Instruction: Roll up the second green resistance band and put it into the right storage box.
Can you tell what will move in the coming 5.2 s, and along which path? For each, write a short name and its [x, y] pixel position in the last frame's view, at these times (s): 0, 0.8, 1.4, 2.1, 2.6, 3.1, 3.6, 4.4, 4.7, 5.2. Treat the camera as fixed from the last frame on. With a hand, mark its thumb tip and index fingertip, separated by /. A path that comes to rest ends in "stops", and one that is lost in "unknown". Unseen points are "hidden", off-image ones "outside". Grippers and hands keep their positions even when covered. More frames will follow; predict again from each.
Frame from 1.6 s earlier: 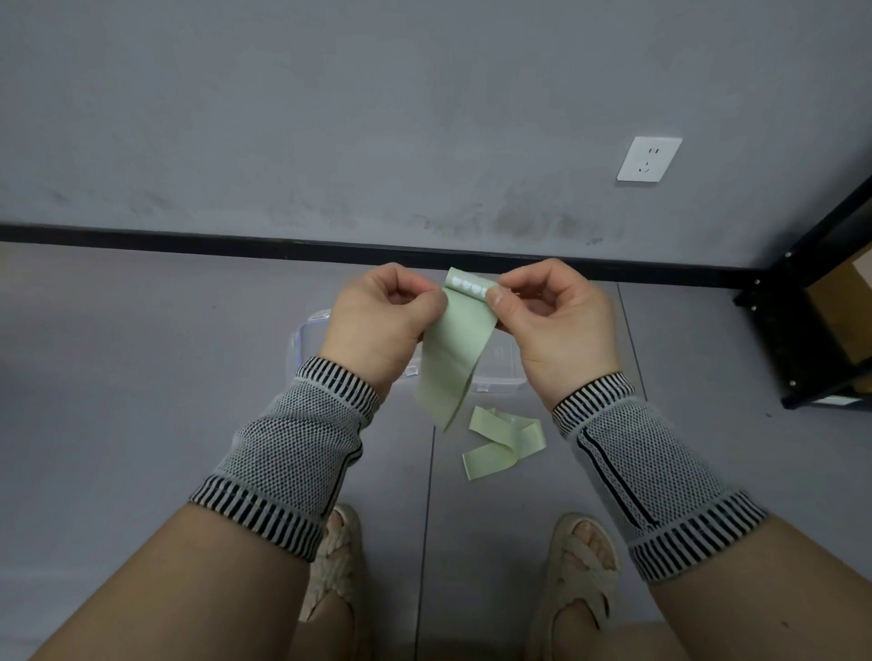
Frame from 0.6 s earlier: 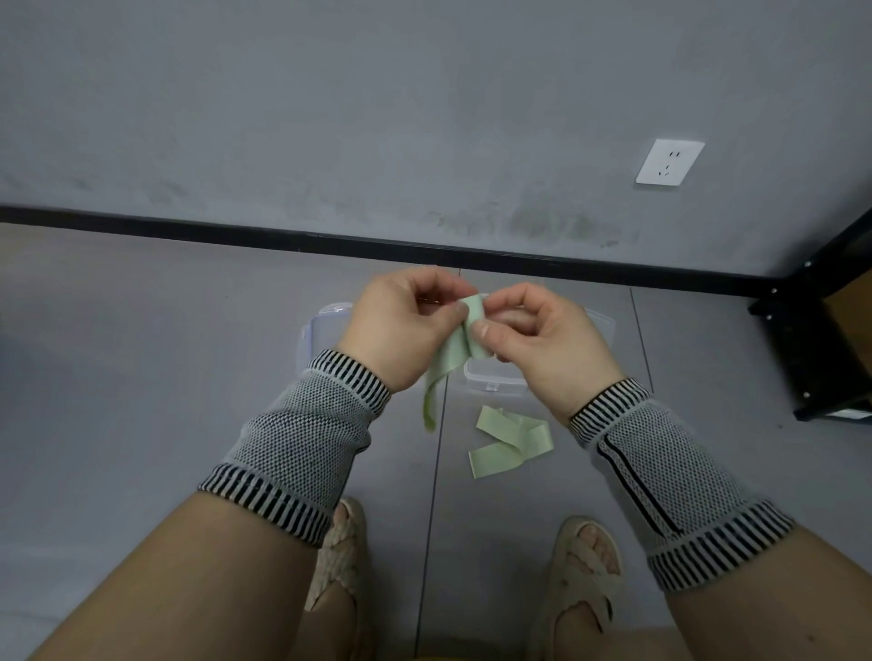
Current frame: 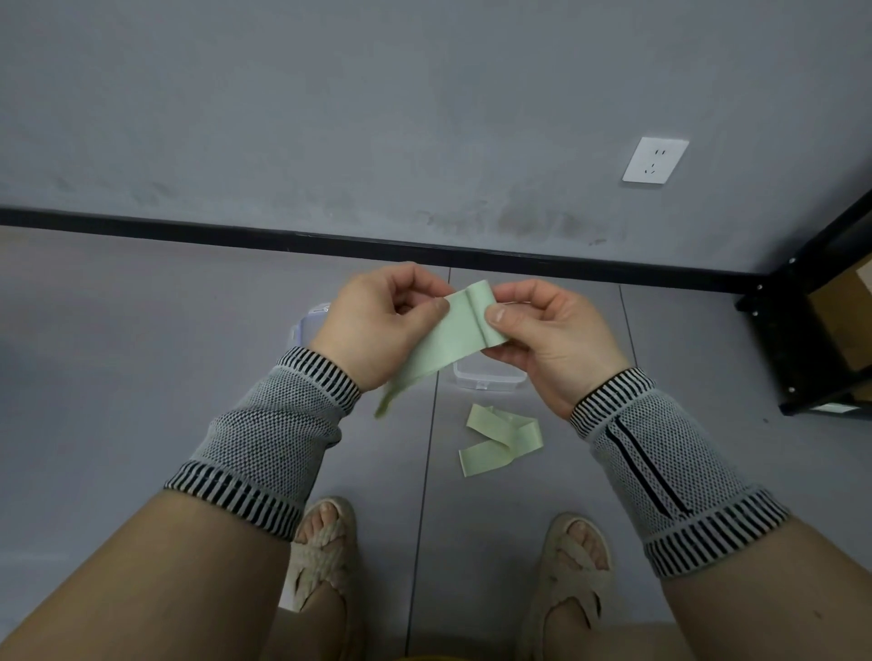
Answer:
green resistance band: [456, 327] [455, 341] [440, 335] [450, 356] [450, 351] [442, 345] [450, 339] [458, 322] [460, 318] [457, 331]
left hand: [449, 301]/[454, 298] [470, 307]/[468, 302] [437, 303]/[439, 298] [458, 326]/[432, 309] [450, 319]/[440, 307] [443, 318]/[438, 313] [452, 306]/[442, 302] [447, 302]/[448, 297] [443, 304]/[446, 304] [456, 322]/[442, 321]
right hand: [481, 312]/[484, 299] [456, 334]/[486, 315] [455, 372]/[453, 274] [446, 389]/[447, 328] [455, 374]/[443, 294] [462, 338]/[450, 295] [465, 328]/[467, 284] [480, 310]/[482, 287] [485, 307]/[486, 285] [486, 312]/[480, 287]

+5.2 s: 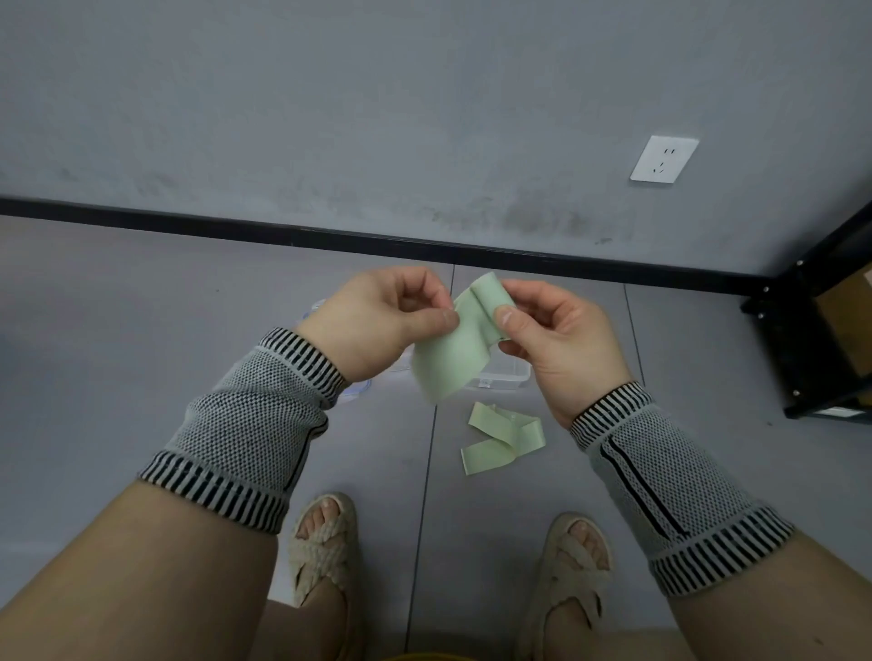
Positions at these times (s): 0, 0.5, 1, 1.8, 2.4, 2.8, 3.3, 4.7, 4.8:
green resistance band: [466, 330] [463, 321] [465, 324] [454, 331] [465, 333] [458, 335] [465, 328] [460, 347] [464, 348]
left hand: [466, 320]/[451, 319] [438, 300]/[433, 306] [455, 296]/[479, 271] [459, 304]/[461, 296] [461, 311]/[462, 292] [464, 307]/[465, 299] [458, 312]/[461, 296] [463, 321]/[450, 297] [468, 325]/[449, 300]
right hand: [495, 311]/[489, 286] [490, 308]/[492, 286] [472, 317]/[490, 292] [468, 322]/[467, 301] [471, 330]/[477, 305] [460, 331]/[469, 306] [479, 317]/[477, 302] [455, 379]/[458, 318] [459, 381]/[457, 320]

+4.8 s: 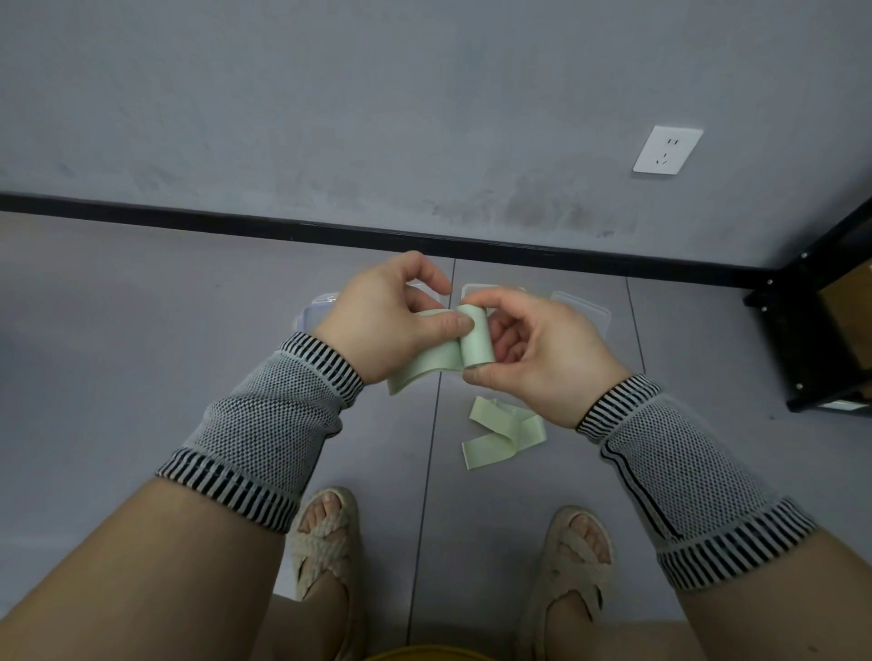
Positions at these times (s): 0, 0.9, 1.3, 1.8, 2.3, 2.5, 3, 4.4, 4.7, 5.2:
green resistance band: [463, 341] [470, 320] [470, 315] [478, 319] [470, 314] [474, 310] [474, 313] [487, 292] [485, 292] [489, 302]
left hand: [468, 318]/[448, 293] [448, 294]/[470, 287] [450, 295]/[471, 281] [479, 305]/[483, 292] [448, 284]/[468, 276] [443, 283]/[466, 275] [458, 295]/[471, 280] [451, 291]/[455, 270] [430, 286]/[435, 260] [470, 287]/[465, 257]
right hand: [459, 374]/[456, 312] [495, 306]/[479, 290] [492, 301]/[483, 280] [474, 319]/[486, 286] [488, 309]/[484, 278] [502, 301]/[490, 275] [485, 307]/[493, 276] [509, 292]/[500, 279] [508, 292]/[497, 279] [480, 304]/[504, 289]

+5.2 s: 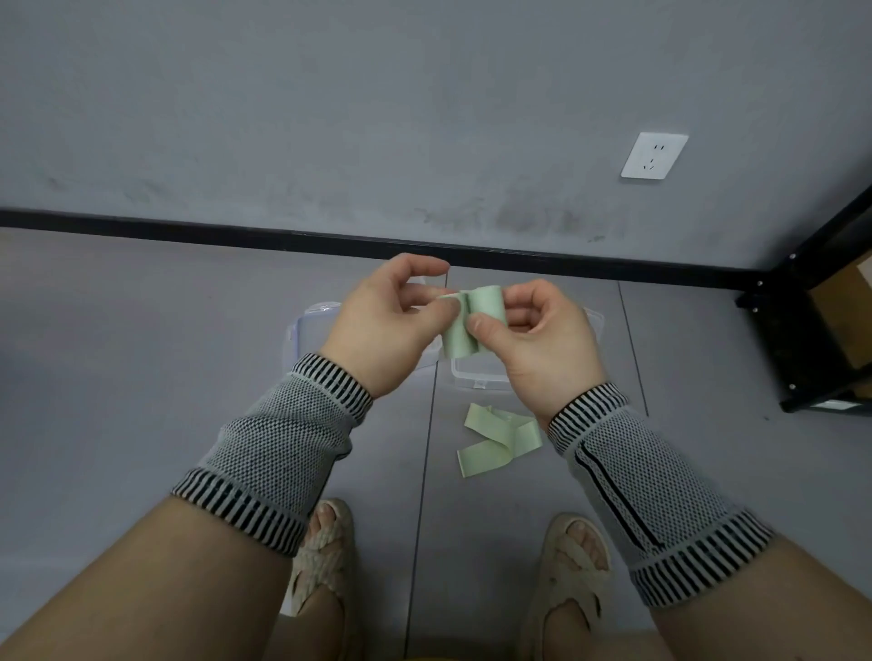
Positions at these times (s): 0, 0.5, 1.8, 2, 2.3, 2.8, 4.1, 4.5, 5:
green resistance band: [476, 312] [466, 314] [461, 301] [452, 307] [462, 334] [463, 341] [468, 286] [481, 289] [492, 284]
left hand: [455, 298]/[451, 268] [439, 299]/[446, 275] [465, 303]/[442, 271] [449, 302]/[438, 266] [460, 332]/[449, 276] [478, 340]/[457, 278] [463, 297]/[459, 282] [466, 302]/[464, 287] [477, 293]/[477, 278]
right hand: [467, 314]/[490, 299] [460, 316]/[481, 297] [439, 328]/[474, 289] [452, 356]/[469, 264] [444, 369]/[447, 276] [439, 370]/[446, 305] [479, 303]/[488, 280] [499, 295]/[503, 280] [505, 289]/[512, 278]

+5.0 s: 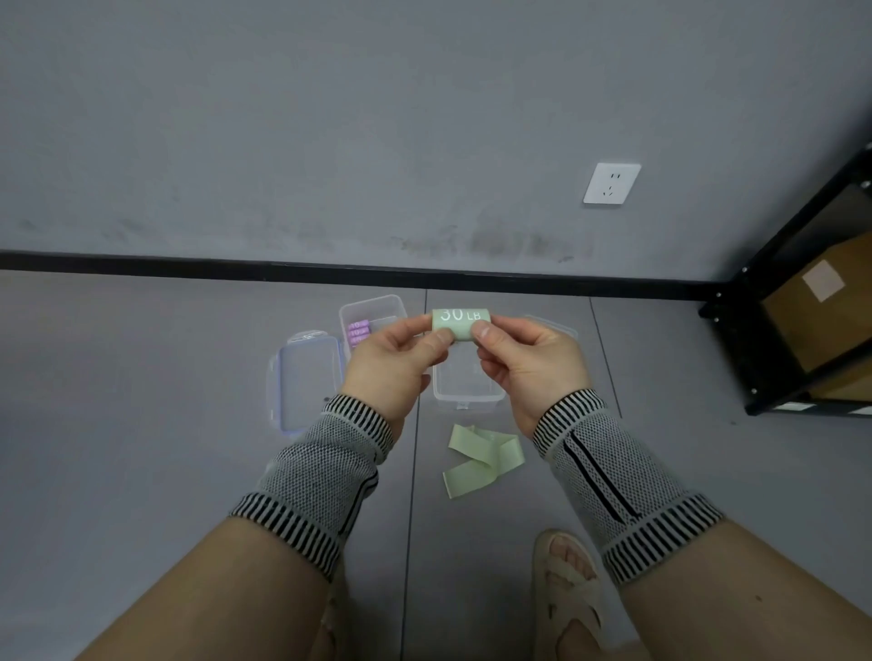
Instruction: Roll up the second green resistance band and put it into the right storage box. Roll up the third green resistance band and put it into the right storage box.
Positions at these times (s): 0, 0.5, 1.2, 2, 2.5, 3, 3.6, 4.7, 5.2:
green resistance band: [461, 323] [460, 320] [458, 342] [448, 347] stops
left hand: [447, 332]/[447, 317] [448, 321]/[436, 298] [439, 350]/[434, 323] [438, 356]/[435, 331] [439, 356]/[435, 330] [439, 356]/[435, 331] [439, 356]/[435, 331] [446, 359]/[439, 335] [453, 410]/[447, 378]
right hand: [473, 327]/[479, 317] [475, 320]/[476, 312] [463, 343]/[466, 345] [452, 342]/[455, 350] [455, 337]/[454, 352] [453, 339]/[454, 349] [449, 340]/[454, 334] [453, 344]/[469, 328] [457, 402]/[468, 376]

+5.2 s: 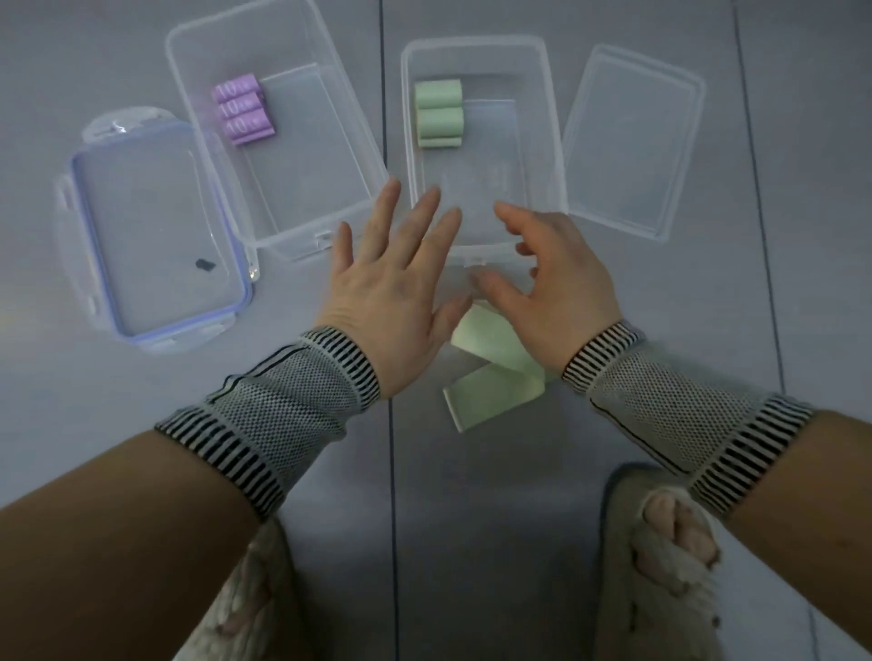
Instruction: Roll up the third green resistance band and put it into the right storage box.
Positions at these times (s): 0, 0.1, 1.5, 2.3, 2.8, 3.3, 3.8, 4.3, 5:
green resistance band: [497, 364] [497, 364] [486, 357] [481, 356] [470, 347] [460, 325] [459, 281] [470, 304] [461, 302]
left hand: [467, 295]/[445, 211] [470, 329]/[450, 244] [464, 382]/[467, 337] [505, 324]/[475, 304] [442, 292]/[452, 304] [432, 281]/[446, 265] [370, 290]/[379, 279] [392, 350]/[395, 295] [438, 369]/[451, 301]
right hand: [473, 270]/[495, 202] [477, 321]/[496, 252] [542, 337]/[522, 319] [520, 315]/[484, 295] [504, 328]/[507, 305] [461, 342]/[480, 307] [487, 324]/[490, 309] [514, 332]/[516, 329] [517, 326]/[523, 310]

